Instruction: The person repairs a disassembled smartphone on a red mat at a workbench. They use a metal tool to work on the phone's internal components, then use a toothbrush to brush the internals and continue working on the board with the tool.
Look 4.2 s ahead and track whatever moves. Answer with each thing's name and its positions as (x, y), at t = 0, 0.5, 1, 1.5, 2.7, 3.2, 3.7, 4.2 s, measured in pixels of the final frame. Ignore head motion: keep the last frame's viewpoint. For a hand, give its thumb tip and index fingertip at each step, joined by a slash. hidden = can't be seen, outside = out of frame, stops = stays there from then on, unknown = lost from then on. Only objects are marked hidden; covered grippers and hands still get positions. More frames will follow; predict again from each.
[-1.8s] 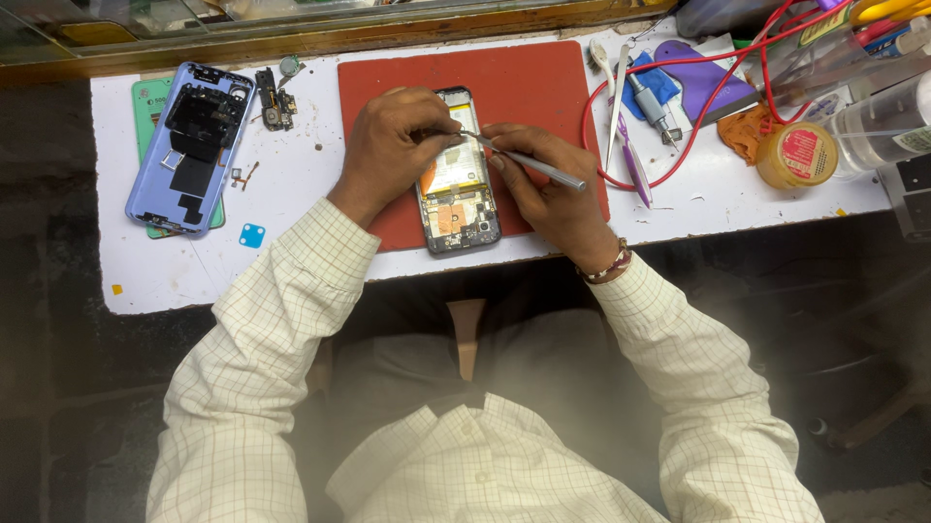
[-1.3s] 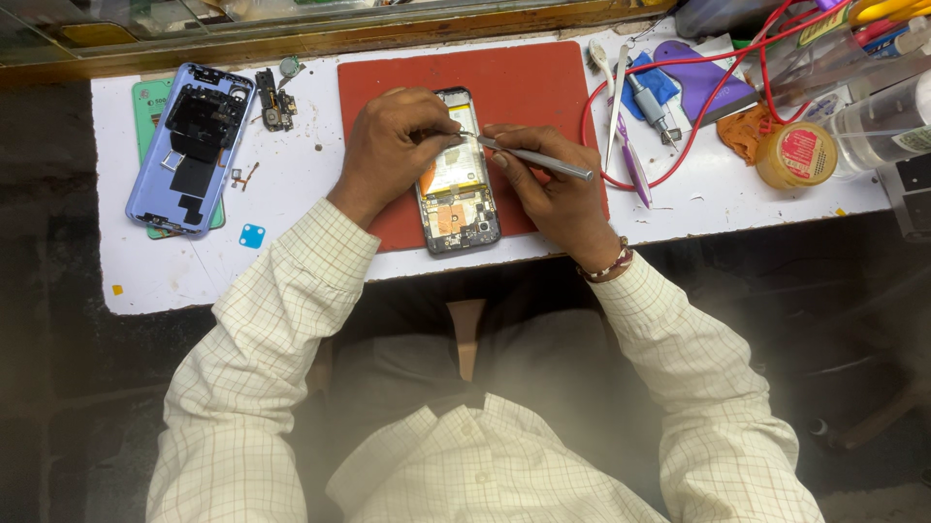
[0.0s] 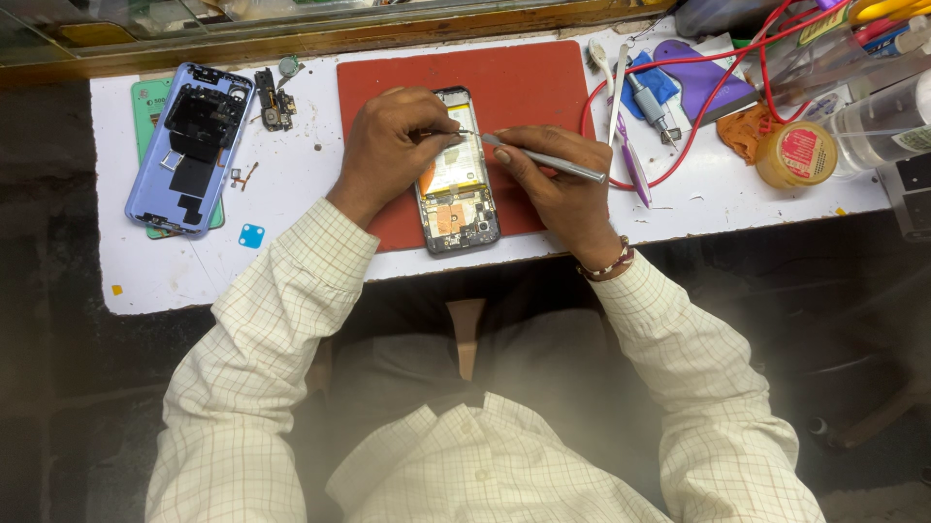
silver metal precision knife: (545, 158) (543, 160) (535, 160) (532, 162) (513, 191) (517, 187) (520, 184) (520, 179)
right hand: (500, 151)/(502, 132) (499, 152)/(501, 133) (494, 156)/(493, 133) (493, 160)/(500, 136) (491, 175)/(487, 168) (492, 172)/(493, 166) (491, 171)/(493, 165) (493, 169)/(492, 159)

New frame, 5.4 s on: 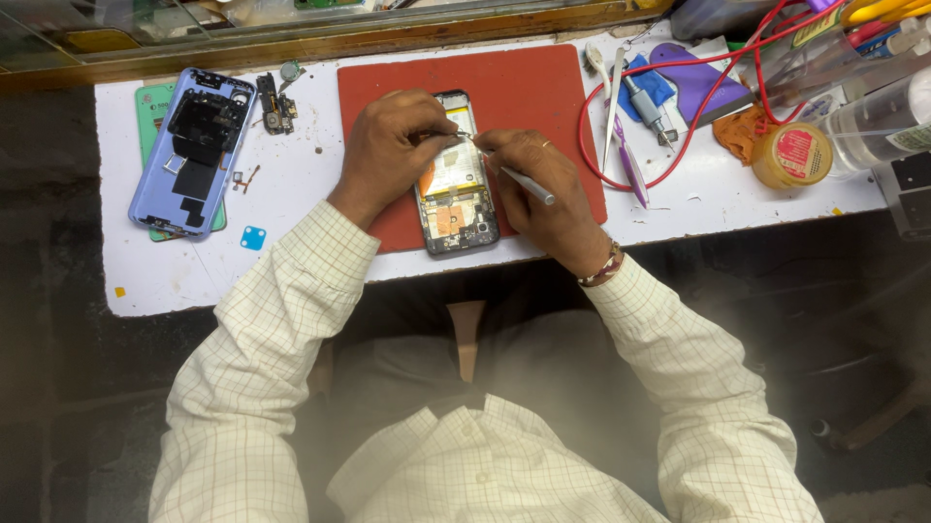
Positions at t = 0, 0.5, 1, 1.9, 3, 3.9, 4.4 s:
right hand: (500, 169)/(496, 159) (503, 160)/(500, 155) (503, 165)/(498, 157) (497, 160)/(502, 150) (491, 159)/(512, 147) (489, 161)/(513, 152) (484, 164)/(509, 159)

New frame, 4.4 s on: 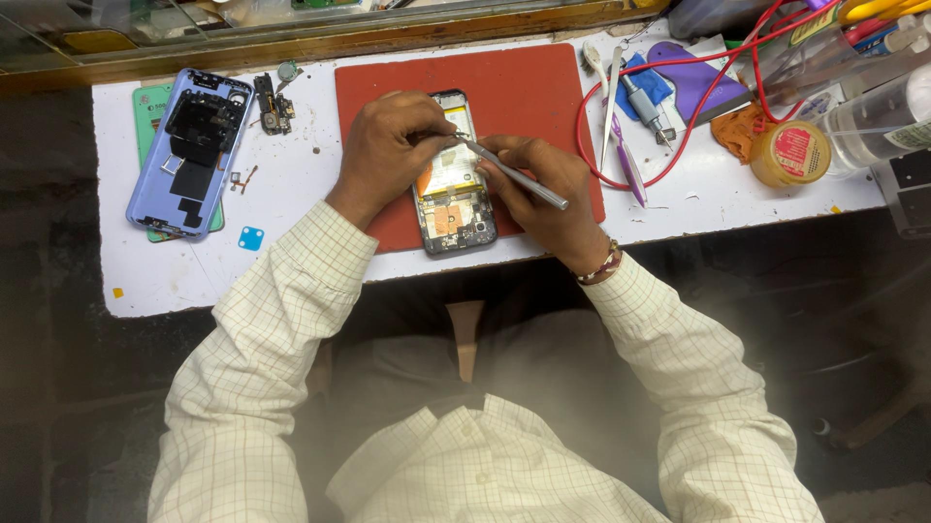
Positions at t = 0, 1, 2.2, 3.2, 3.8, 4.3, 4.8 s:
silver metal precision knife: (518, 174) (519, 177) (525, 174) (510, 185) (500, 192) (501, 191) (507, 188)
right hand: (484, 165)/(509, 159) (483, 167)/(512, 165) (487, 165)/(510, 163) (478, 171)/(500, 175) (471, 179)/(493, 178) (471, 176)/(492, 177) (475, 172)/(496, 175)

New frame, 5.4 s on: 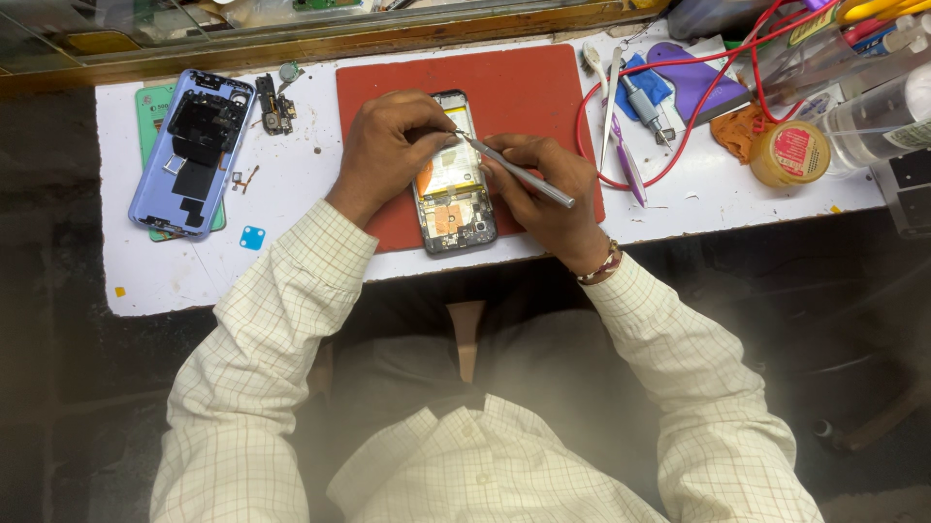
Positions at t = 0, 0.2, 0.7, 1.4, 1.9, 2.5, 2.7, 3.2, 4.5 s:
silver metal precision knife: (519, 171) (519, 170) (519, 171) (522, 169) (527, 162) (527, 165) (528, 165) (531, 156) (671, 39)
right hand: (487, 164)/(512, 155) (488, 162)/(510, 154) (487, 164)/(508, 157) (487, 163)/(511, 157) (493, 157)/(515, 149) (488, 160)/(490, 137) (490, 159)/(490, 136) (492, 156)/(491, 134) (648, 51)/(653, 63)

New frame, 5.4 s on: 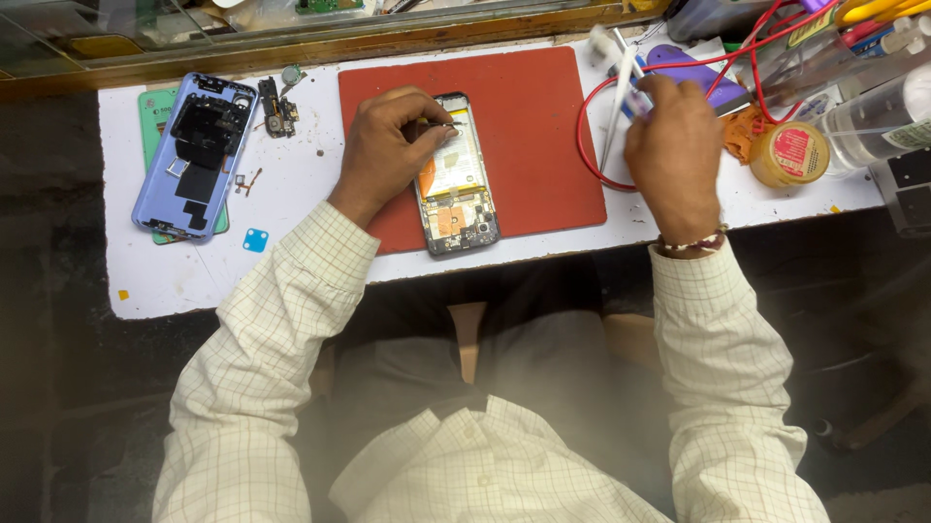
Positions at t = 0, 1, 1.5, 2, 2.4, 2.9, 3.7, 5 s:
white and purple toothbrush: (634, 99) (491, 156) (494, 155) (490, 160) (497, 154) stops
small dark phone component: (447, 125) (425, 106) stops
left hand: (450, 132)/(444, 128) (429, 107)/(423, 114) stops
right hand: (644, 117)/(646, 85) (509, 184)/(496, 147) (511, 187)/(495, 147) (507, 186)/(494, 153) (512, 187)/(496, 149) (513, 187)/(496, 150) (526, 176)/(505, 143) (526, 180)/(503, 147)

